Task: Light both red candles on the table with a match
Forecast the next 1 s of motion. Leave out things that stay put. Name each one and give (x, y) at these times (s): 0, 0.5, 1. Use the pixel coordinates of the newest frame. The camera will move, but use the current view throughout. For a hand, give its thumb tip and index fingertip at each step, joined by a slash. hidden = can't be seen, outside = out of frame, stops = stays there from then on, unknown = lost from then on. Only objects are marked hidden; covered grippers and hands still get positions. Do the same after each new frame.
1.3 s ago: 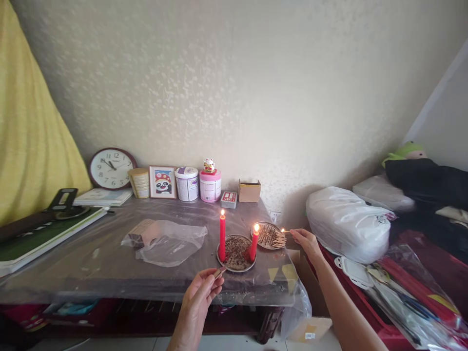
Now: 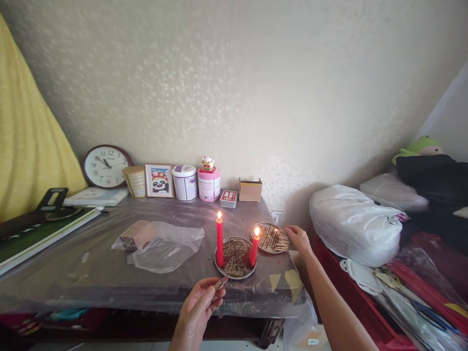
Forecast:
small brown matchbox: (221, 283) (227, 294) (232, 315)
left hand: (212, 283)/(216, 281) (219, 295)/(222, 290) (233, 323)/(230, 304)
right hand: (286, 226)/(286, 226) (277, 273)/(271, 280) (237, 331)/(235, 310)

